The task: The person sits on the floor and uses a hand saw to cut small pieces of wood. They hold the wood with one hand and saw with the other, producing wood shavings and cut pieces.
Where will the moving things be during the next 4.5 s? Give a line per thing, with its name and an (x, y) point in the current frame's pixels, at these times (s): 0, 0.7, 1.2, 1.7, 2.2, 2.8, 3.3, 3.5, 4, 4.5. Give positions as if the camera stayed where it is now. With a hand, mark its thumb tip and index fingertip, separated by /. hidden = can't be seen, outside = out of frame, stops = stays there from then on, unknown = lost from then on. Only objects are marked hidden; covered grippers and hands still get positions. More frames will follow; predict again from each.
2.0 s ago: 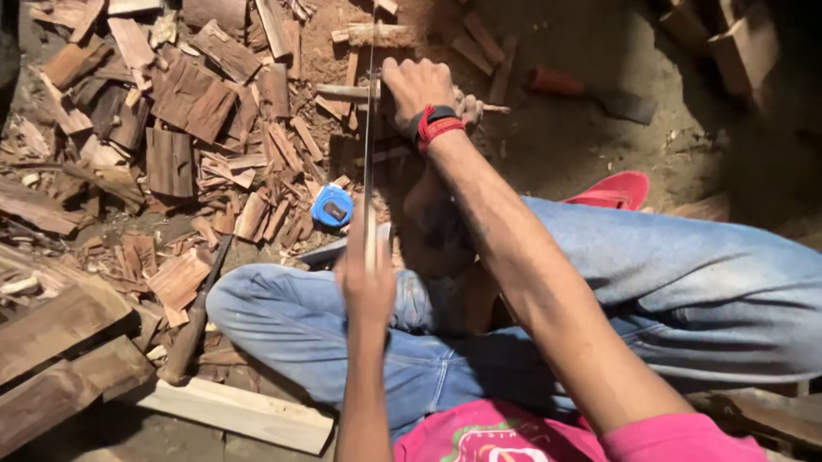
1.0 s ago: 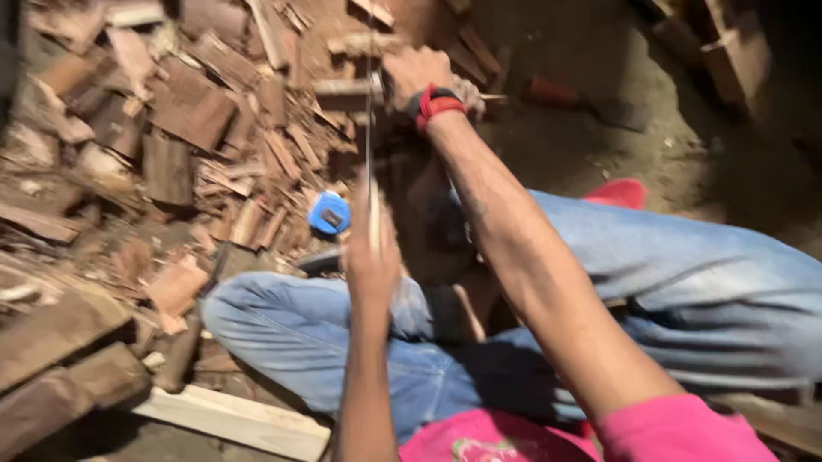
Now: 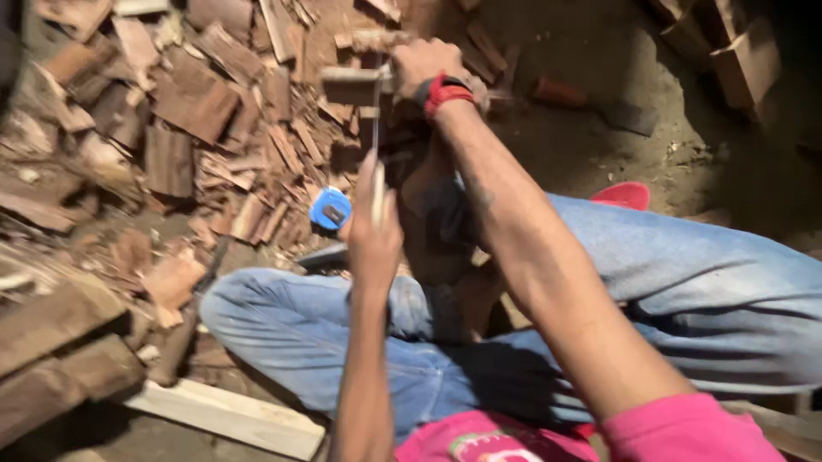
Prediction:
hand saw with pale wooden handle: (378, 90) (399, 96) (411, 87) (446, 69) (420, 192) (427, 143) (427, 133) (445, 87) (420, 223) (449, 48)
notched brown wooden board: (388, 86) (402, 98) (424, 85) (426, 80) (419, 77) (418, 72) (415, 74) (418, 68) (408, 69) (412, 66)
left hand: (390, 191)/(369, 156) (406, 211)/(385, 172) (415, 194)/(397, 152) (432, 195)/(432, 150) (381, 344)/(399, 290) (392, 277)/(406, 230) (397, 259)/(408, 217) (414, 216)/(427, 154) (419, 397)/(415, 359) (429, 177)/(424, 129)
right hand: (399, 79)/(400, 66) (425, 101)/(412, 72) (449, 79)/(438, 64) (444, 78)/(443, 55) (425, 80)/(432, 61) (423, 79)/(433, 59) (423, 84)/(435, 62) (423, 83)/(438, 62) (413, 98)/(436, 65) (421, 74)/(432, 64)

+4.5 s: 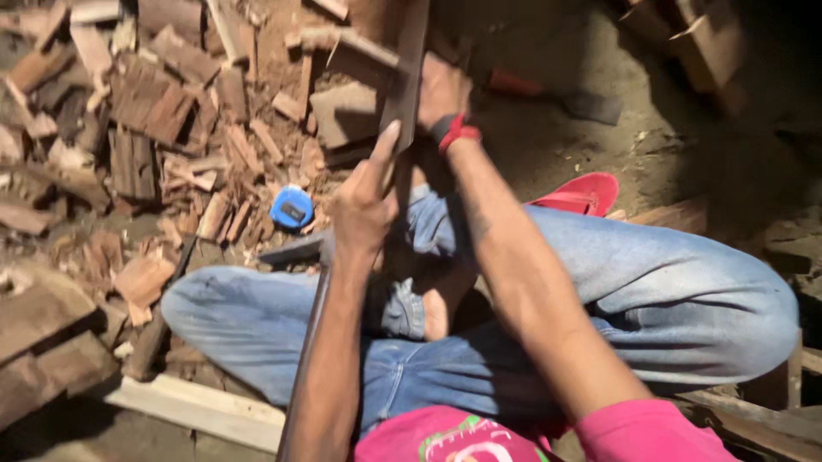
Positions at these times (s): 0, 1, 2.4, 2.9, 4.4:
hand saw with pale wooden handle: (411, 58) (349, 189) (314, 233) (351, 168) (395, 111)
notched brown wooden board: (385, 71) (390, 69) (396, 68) (391, 81) (375, 91)
left hand: (401, 188)/(390, 142) (332, 316)/(332, 274) (340, 373)/(298, 352) (365, 322)/(328, 291) (399, 240)/(377, 205)
right hand: (394, 79)/(405, 68) (419, 89)/(420, 60) (406, 41)/(411, 35) (417, 12)/(407, 12) (419, 17)/(417, 37)

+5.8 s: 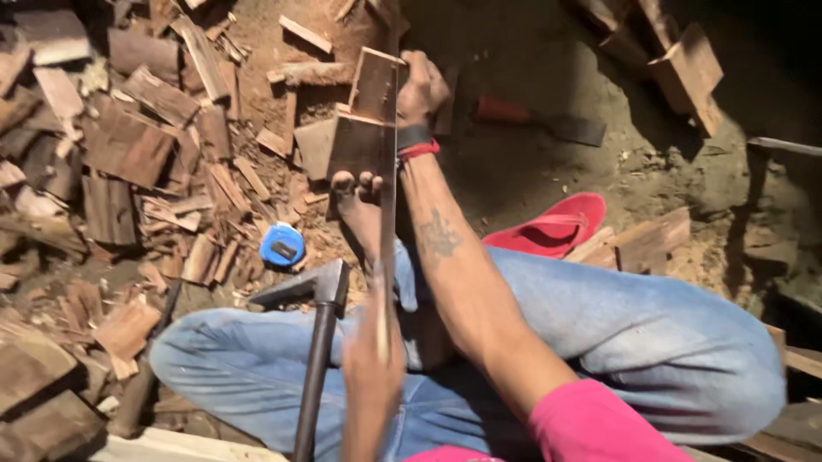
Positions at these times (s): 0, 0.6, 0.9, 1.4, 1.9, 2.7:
hand saw with pale wooden handle: (389, 193) (380, 239) (382, 246) (386, 273) (383, 240) (406, 53)
left hand: (393, 310)/(381, 276) (382, 371)/(360, 345) (389, 394)/(368, 357) (379, 378)/(364, 354) (381, 370)/(365, 349) (389, 195)/(384, 138)
right hand: (414, 43)/(402, 49) (417, 52)/(405, 56) (416, 25)/(406, 52) (424, 41)/(415, 59) (422, 46)/(411, 63) (427, 44)/(418, 64)

